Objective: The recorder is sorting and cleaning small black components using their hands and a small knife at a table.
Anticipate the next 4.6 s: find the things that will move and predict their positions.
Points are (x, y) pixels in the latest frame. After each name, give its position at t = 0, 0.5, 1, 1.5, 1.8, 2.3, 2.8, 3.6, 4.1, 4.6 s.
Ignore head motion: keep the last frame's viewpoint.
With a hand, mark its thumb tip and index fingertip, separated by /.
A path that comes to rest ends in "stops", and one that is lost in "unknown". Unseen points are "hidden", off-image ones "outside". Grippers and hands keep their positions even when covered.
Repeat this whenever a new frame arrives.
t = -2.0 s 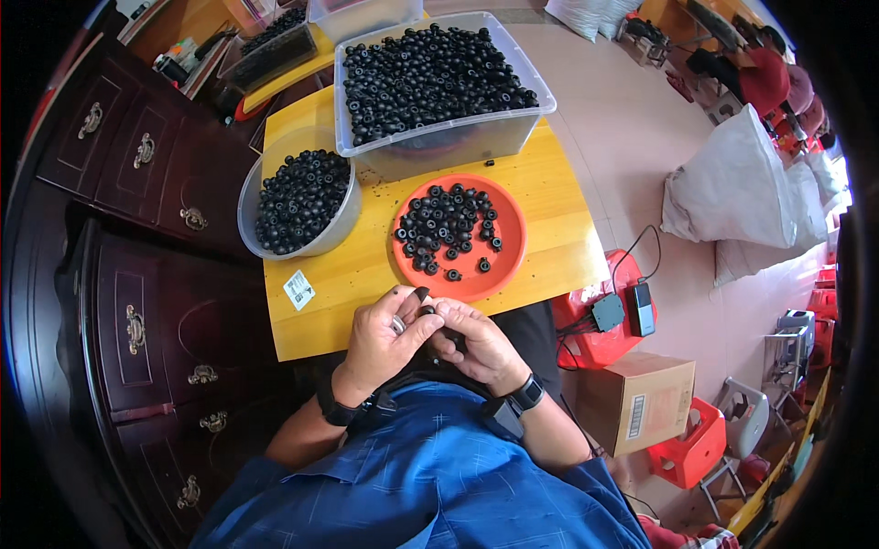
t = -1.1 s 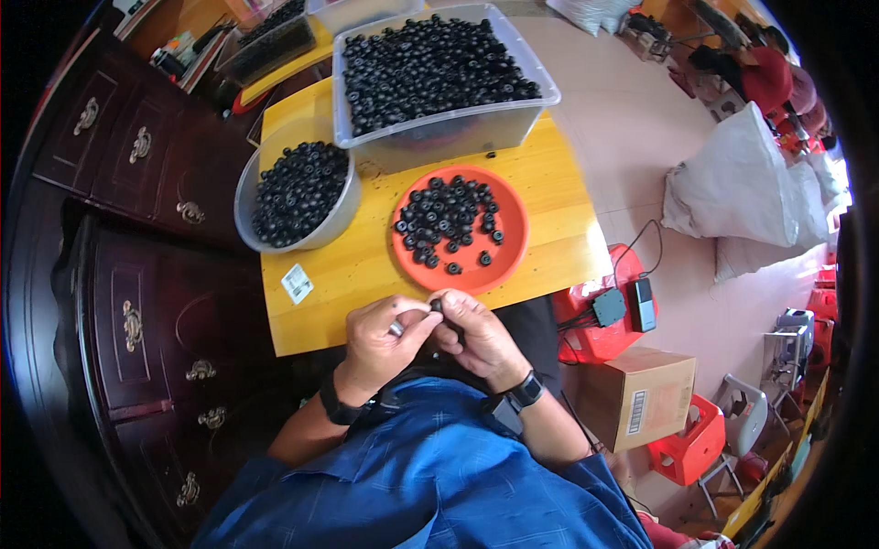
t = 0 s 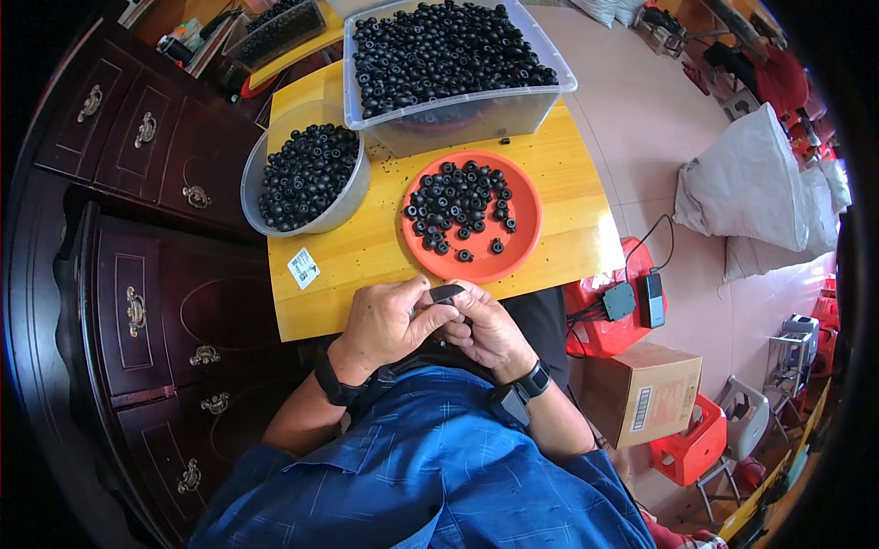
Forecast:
small knife: (439, 294) (437, 290) (439, 291) (438, 288) (441, 294) (438, 289) (430, 283) (423, 285) (288, 198) (439, 313)
handful of small black rings: (466, 321) (464, 323) (464, 323) (465, 322) (465, 322) (465, 322) (466, 319) (454, 318) (447, 317) (451, 329)
small black ring: (445, 302) (443, 301) (443, 301) (442, 299) (443, 298) (443, 296) (443, 294) (435, 306) (302, 207) hidden
left hand: (456, 310)/(425, 307) (457, 311)/(426, 301) (458, 311)/(426, 298) (458, 310)/(425, 298) (457, 313)/(425, 301) (455, 308)/(424, 304) (446, 298)/(437, 286) (437, 311)/(431, 297) (316, 214)/(297, 197) (439, 323)/(435, 299)
right hand: (460, 285)/(445, 300) (458, 284)/(439, 299) (457, 285)/(430, 294) (457, 285)/(435, 295) (459, 287)/(434, 295) (457, 284)/(440, 296) (460, 279)/(448, 297) (448, 290)/(431, 301) (448, 277)/(422, 293) (446, 282)/(412, 286)

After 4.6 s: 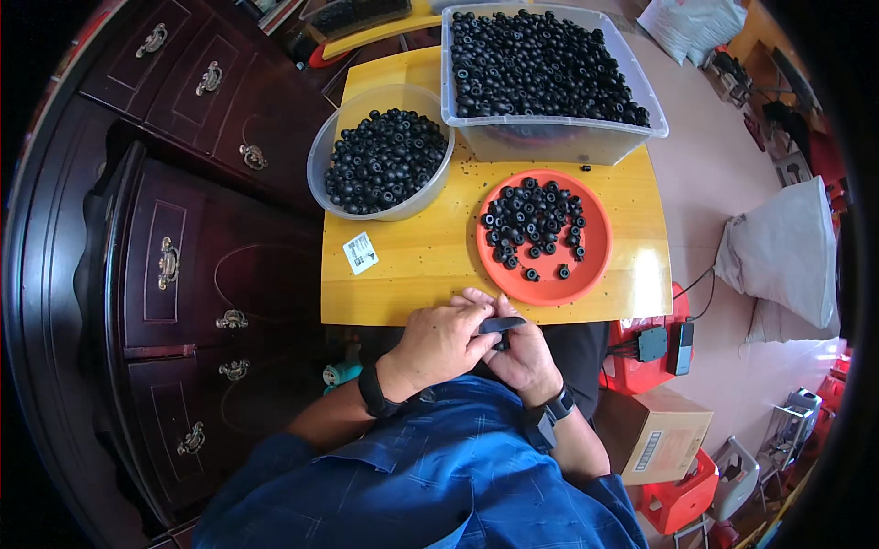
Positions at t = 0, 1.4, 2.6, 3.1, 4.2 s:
small knife: (494, 325) (464, 299) (452, 291) (476, 313) (480, 314)
left hand: (492, 335)/(492, 311) (476, 321)/(469, 308) (473, 311)/(463, 313) (492, 339)/(462, 322) (493, 332)/(460, 326)
right hand: (506, 295)/(472, 293) (490, 305)/(469, 308) (494, 312)/(478, 319) (495, 316)/(467, 313) (497, 310)/(489, 315)

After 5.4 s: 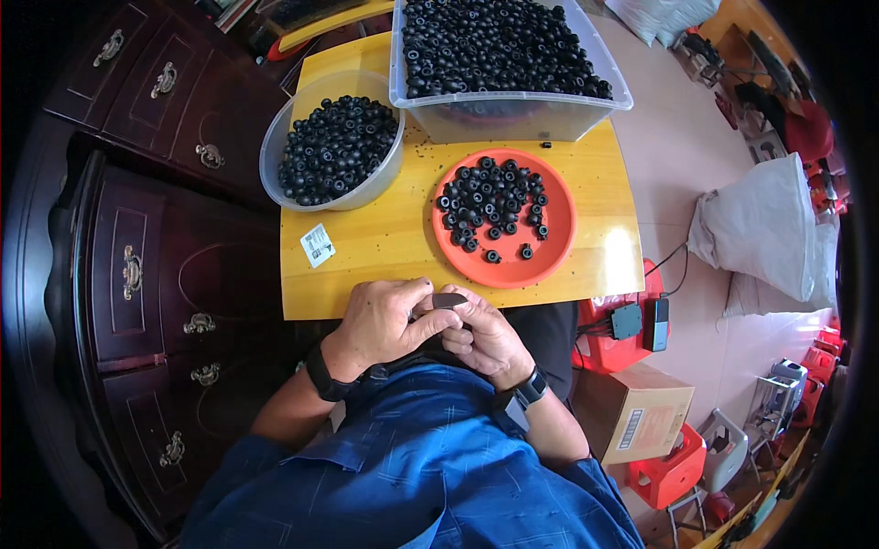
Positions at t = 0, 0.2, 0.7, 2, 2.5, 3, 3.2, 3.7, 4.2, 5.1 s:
small knife: (442, 301) (442, 295) (441, 294) hidden (460, 316) (445, 291) (446, 291) (447, 291) (447, 298) (444, 304)
left hand: (456, 320)/(423, 306) (457, 318)/(424, 305) (457, 317)/(422, 306) (368, 210)/(353, 179) (454, 326)/(455, 300) (445, 307)/(442, 289) (447, 307)/(444, 287) (454, 308)/(453, 287) (442, 306)/(438, 295) (450, 306)/(454, 290)
right hand: (459, 297)/(447, 302) (459, 295)/(449, 303) (461, 293)/(451, 302) (466, 282)/(434, 285) (472, 279)/(434, 276) (463, 285)/(443, 286) (461, 290)/(447, 299) (464, 288)/(443, 298) (451, 293)/(446, 291) (462, 286)/(454, 289)

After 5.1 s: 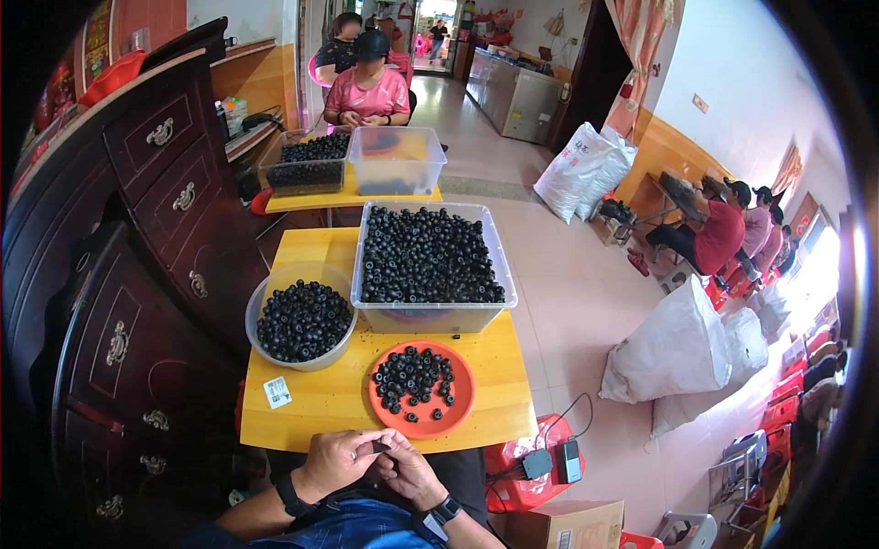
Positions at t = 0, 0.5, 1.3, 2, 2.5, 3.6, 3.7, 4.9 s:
small knife: (375, 446) (378, 447) (375, 443) (368, 425) (364, 424) (369, 433) (369, 433) (373, 440)
left hand: (379, 449)/(382, 437) (379, 446)/(380, 435) (378, 444)/(377, 433) (373, 438)/(359, 432) (368, 438)/(357, 435) (382, 450)/(356, 444) (382, 450)/(355, 444) (373, 453)/(370, 438)

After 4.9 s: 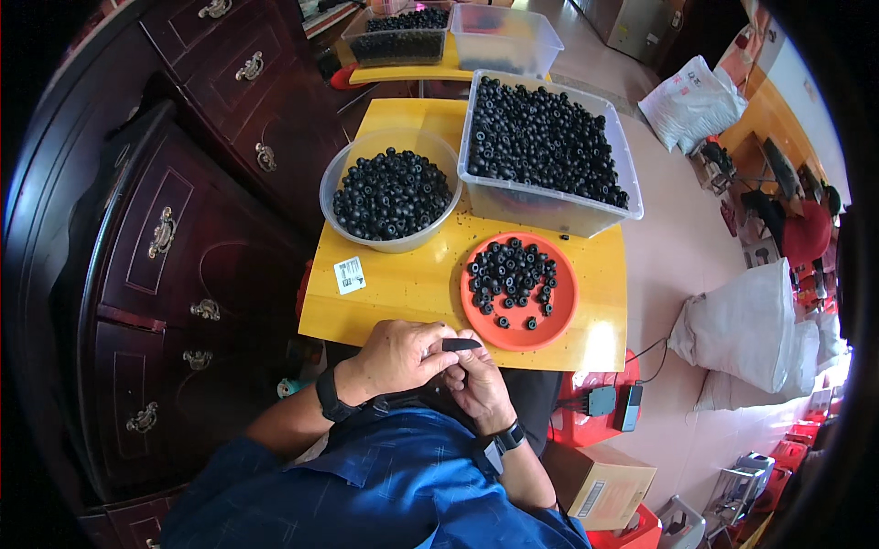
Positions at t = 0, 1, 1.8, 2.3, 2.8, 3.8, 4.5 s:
small knife: (455, 344) (469, 372) (452, 341) (454, 352) (463, 349) (455, 328) (452, 325)
left hand: (452, 360)/(452, 341) (460, 380)/(465, 362) (452, 353)/(444, 338) (444, 356)/(461, 340) (458, 358)/(474, 335) (455, 345)/(439, 337) (452, 349)/(436, 346)
right hand: (461, 342)/(460, 341) (484, 333)/(453, 330) (469, 342)/(449, 340) (454, 350)/(442, 348) (462, 348)/(457, 336) (477, 335)/(467, 331) (470, 342)/(459, 342)

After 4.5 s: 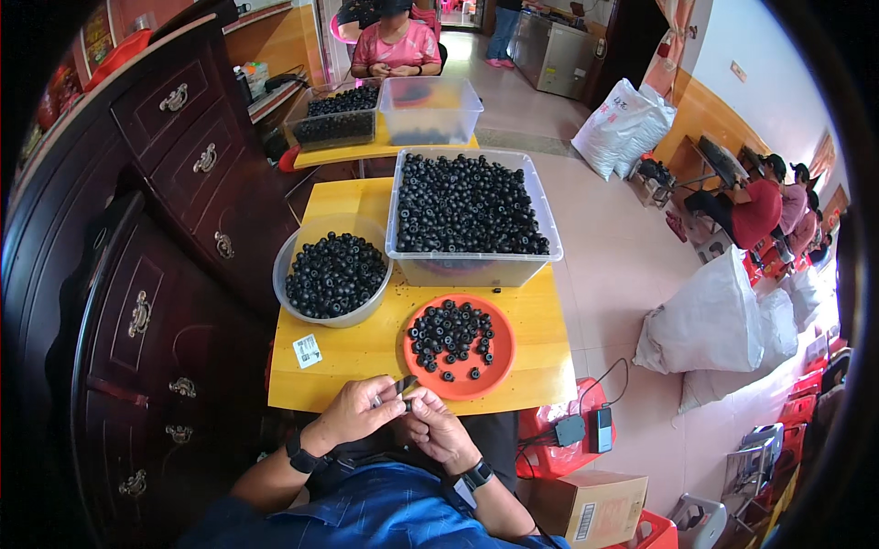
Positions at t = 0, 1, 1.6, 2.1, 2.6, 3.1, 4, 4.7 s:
small knife: (401, 386) (405, 397) (404, 397) (403, 397) (407, 396) (380, 352) (415, 402) (410, 411)
left hand: (403, 406)/(390, 405) (414, 416)/(391, 407) (412, 411)/(390, 406) (412, 409)/(386, 410) (412, 407)/(403, 393) (383, 366)/(379, 343) (416, 409)/(423, 389) (406, 406)/(420, 389)

